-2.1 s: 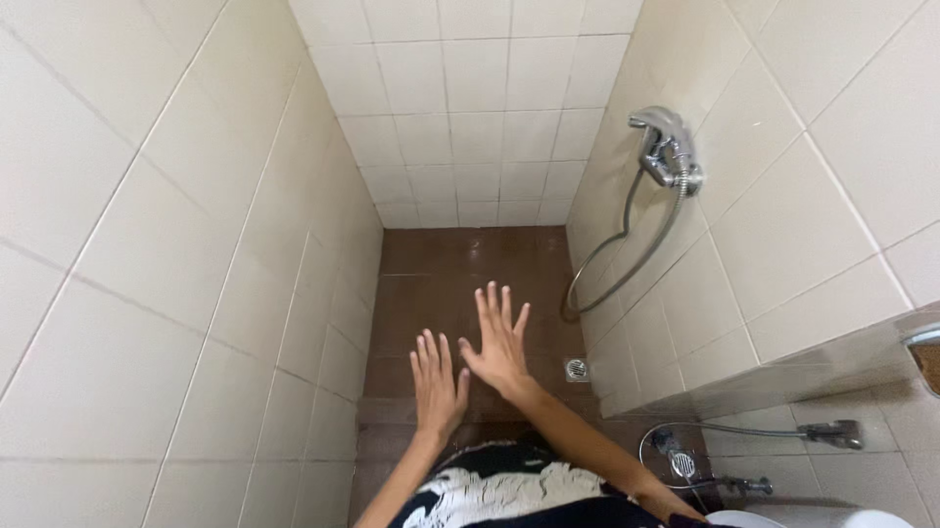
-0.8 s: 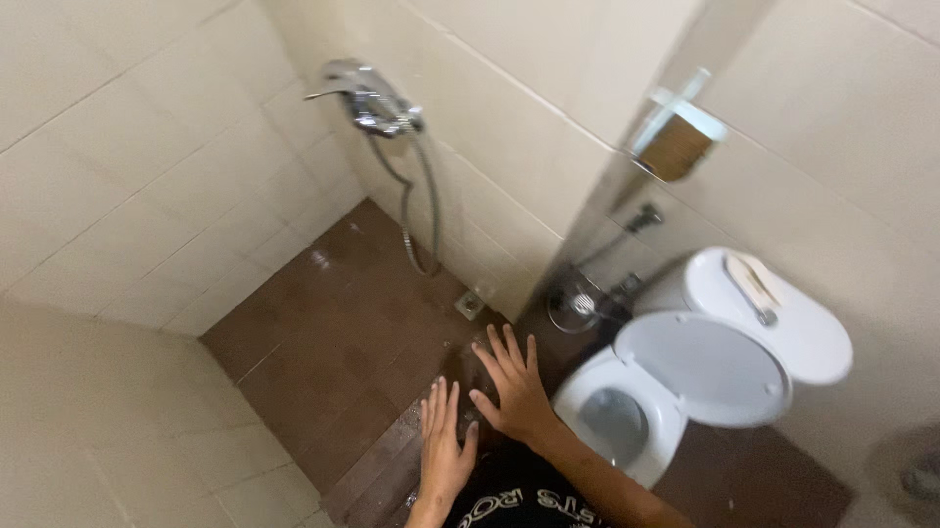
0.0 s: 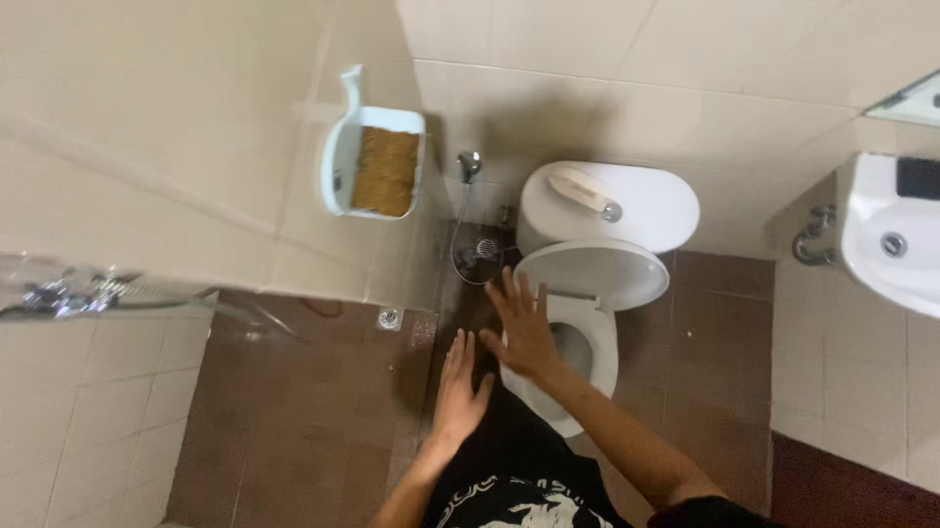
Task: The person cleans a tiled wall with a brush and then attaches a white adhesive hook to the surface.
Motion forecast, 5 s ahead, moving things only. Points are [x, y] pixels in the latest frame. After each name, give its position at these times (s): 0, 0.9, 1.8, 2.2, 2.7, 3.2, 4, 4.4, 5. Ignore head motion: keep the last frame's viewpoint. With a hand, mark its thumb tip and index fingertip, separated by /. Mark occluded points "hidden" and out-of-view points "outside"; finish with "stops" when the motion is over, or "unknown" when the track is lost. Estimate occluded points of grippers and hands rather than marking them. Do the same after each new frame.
white scrub brush with handle: [580, 189] [567, 195] [466, 335] [386, 396] [321, 457] [200, 495] [24, 384] outside outside
left hand: [490, 376]/[468, 333] [569, 241]/[562, 230] [477, 376]/[468, 365] [438, 417]/[426, 403] [395, 463]/[388, 443] [302, 492]/[306, 475] [158, 408]/[165, 397] [91, 323]/[101, 311] outside
right hand: [480, 330]/[491, 282] [576, 222]/[578, 216] [477, 360]/[474, 355] [423, 406]/[418, 399] [372, 454]/[365, 434] [272, 484]/[269, 470] [105, 398]/[104, 388] [10, 308]/[14, 298] outside

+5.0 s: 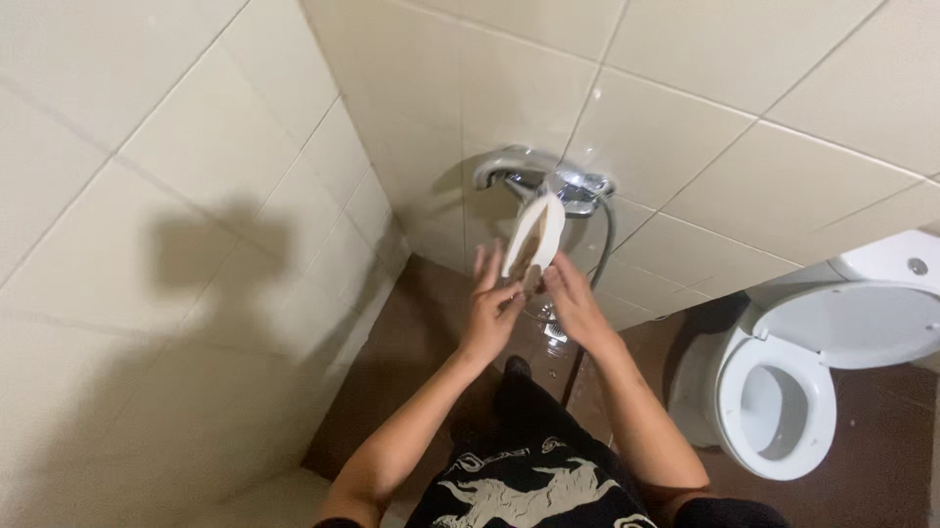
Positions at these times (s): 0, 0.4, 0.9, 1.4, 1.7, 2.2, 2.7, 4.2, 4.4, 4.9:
white scrub brush with handle: [535, 235] [627, 158] [618, 182] [521, 190] [522, 204] [534, 229] [561, 226] [795, 266] [773, 263] [743, 251]
left hand: [526, 298]/[533, 287] [597, 227]/[603, 210] [574, 234]/[578, 218] [498, 251]/[502, 235] [508, 261]/[507, 245] [536, 284]/[533, 270] [553, 281]/[554, 266] [717, 311]/[729, 293] [701, 300]/[707, 286] [678, 304]/[673, 278]
right hand: [547, 268]/[533, 256] [625, 189]/[622, 177] [597, 216]/[594, 206] [514, 235]/[513, 224] [516, 247]/[517, 236] [550, 266]/[558, 255] [568, 265]/[584, 254] [766, 306]/[772, 288] [742, 296]/[741, 283] [704, 286]/[691, 276]

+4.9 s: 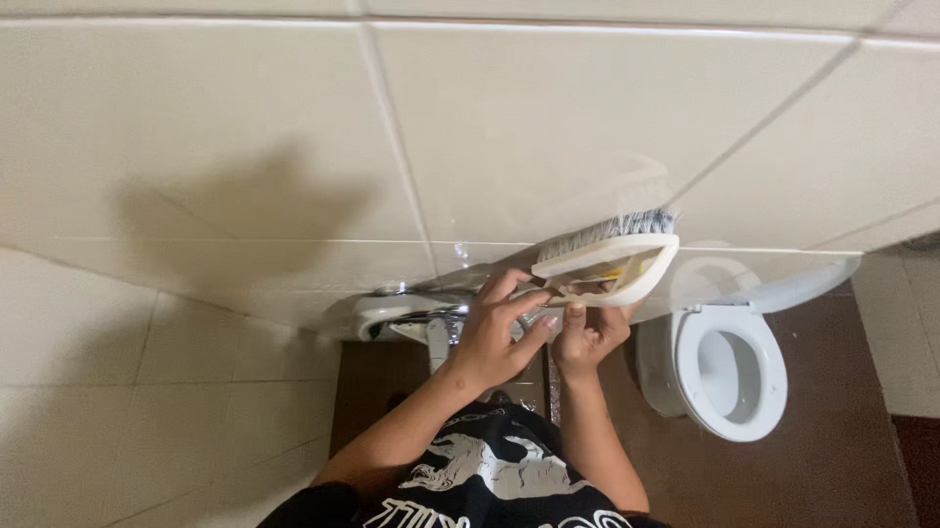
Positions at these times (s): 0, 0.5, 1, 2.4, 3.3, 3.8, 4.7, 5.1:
white scrub brush with handle: [608, 258] [507, 266] [462, 266] [575, 285] [541, 285] [566, 271] [580, 271] [581, 272]
left hand: [552, 325]/[548, 295] [462, 326]/[468, 305] [439, 322]/[447, 308] [534, 320]/[559, 309] [502, 331]/[515, 316] [490, 323]/[504, 308] [518, 339]/[513, 322] [503, 373]/[513, 347]
right hand: [573, 302]/[570, 287] [480, 314]/[490, 298] [432, 324]/[440, 304] [567, 327]/[555, 311] [532, 324]/[528, 308] [554, 313]/[552, 292] [562, 312]/[566, 285] [561, 307]/[558, 290]

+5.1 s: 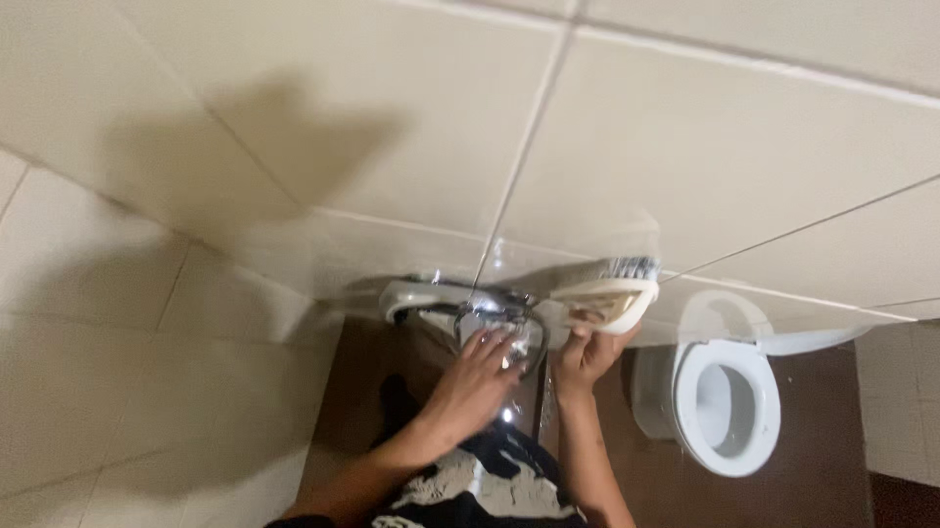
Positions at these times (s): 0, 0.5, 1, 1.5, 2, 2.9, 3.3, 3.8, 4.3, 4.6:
white scrub brush with handle: [607, 293] [575, 282] [506, 283] [490, 290] [504, 284] [500, 289] [485, 294] [504, 307] [560, 307] [532, 296]
left hand: [511, 384]/[524, 359] [504, 354]/[482, 301] [497, 332]/[488, 294] [483, 332]/[489, 306] [480, 326]/[477, 287] [464, 321]/[466, 297] [445, 327]/[443, 311] [456, 330]/[463, 315] [510, 330]/[519, 318] [479, 320]/[485, 307]
right hand: [582, 328]/[579, 309] [545, 323]/[552, 306] [493, 326]/[501, 309] [478, 338]/[487, 307] [474, 325]/[489, 307] [467, 325]/[469, 298] [472, 333]/[485, 312] [504, 338]/[534, 320] [561, 338]/[593, 323] [535, 328]/[575, 313]

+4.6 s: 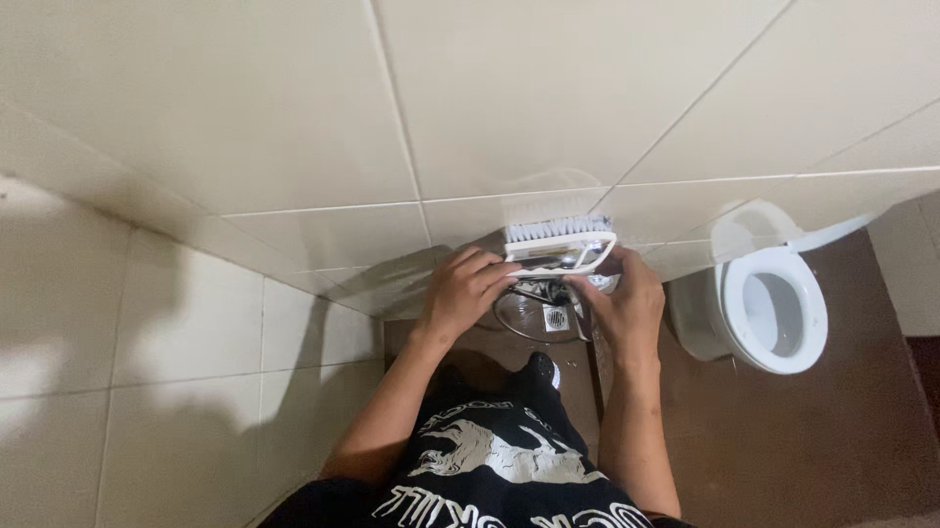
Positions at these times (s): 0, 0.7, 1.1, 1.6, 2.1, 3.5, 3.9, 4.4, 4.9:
white scrub brush with handle: [560, 246] [506, 251] [544, 244] [520, 230] [541, 223] [396, 245] [410, 274] stops
left hand: [512, 282]/[516, 267] [462, 286]/[455, 262] [491, 285]/[477, 257] [489, 269]/[445, 241] [509, 236]/[479, 234] [383, 254]/[334, 232] [399, 280]/[361, 270] [401, 289]/[372, 280] [404, 285]/[383, 292]
right hand: [570, 277]/[606, 253] [513, 288]/[562, 256] [553, 288]/[612, 231] [517, 274]/[580, 213] [537, 267]/[596, 206] [401, 282]/[450, 228] [421, 301]/[454, 257] [416, 311]/[446, 267] [447, 289]/[438, 262]

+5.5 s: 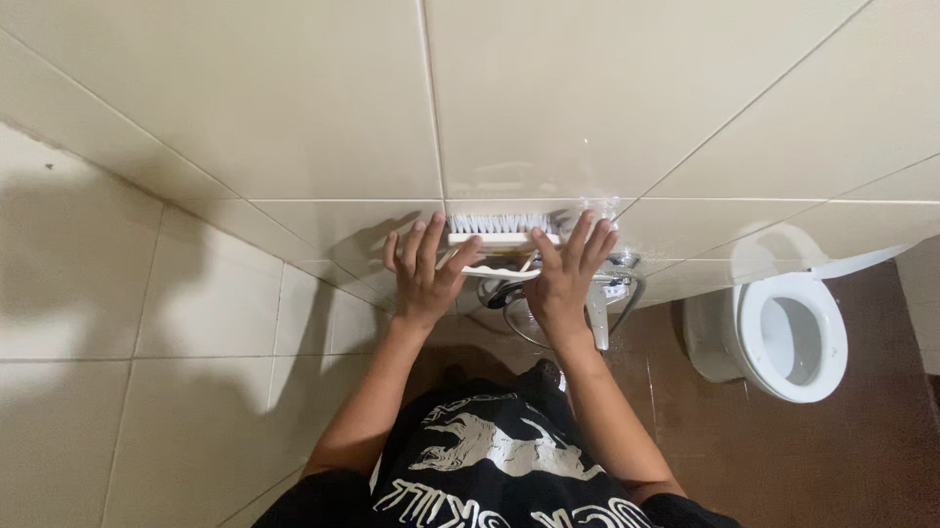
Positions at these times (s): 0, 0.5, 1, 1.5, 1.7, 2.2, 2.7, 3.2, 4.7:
white scrub brush with handle: [499, 243] [518, 207] [494, 227] [493, 224] [525, 206] [560, 154] [533, 192] [517, 191] [534, 165]
left hand: [476, 251]/[475, 240] [487, 207]/[485, 196] [468, 235]/[454, 217] [459, 227]/[460, 215] [489, 218]/[484, 197] [523, 164]/[518, 137] [504, 210]/[499, 179] [478, 224]/[478, 186] [505, 228]/[503, 208]
right hand: [553, 254]/[536, 225] [550, 211]/[568, 183] [508, 240]/[538, 209] [503, 232]/[550, 213] [528, 218]/[595, 197] [567, 175]/[653, 130] [550, 198]/[588, 172] [527, 203]/[594, 168] [517, 220]/[545, 188]

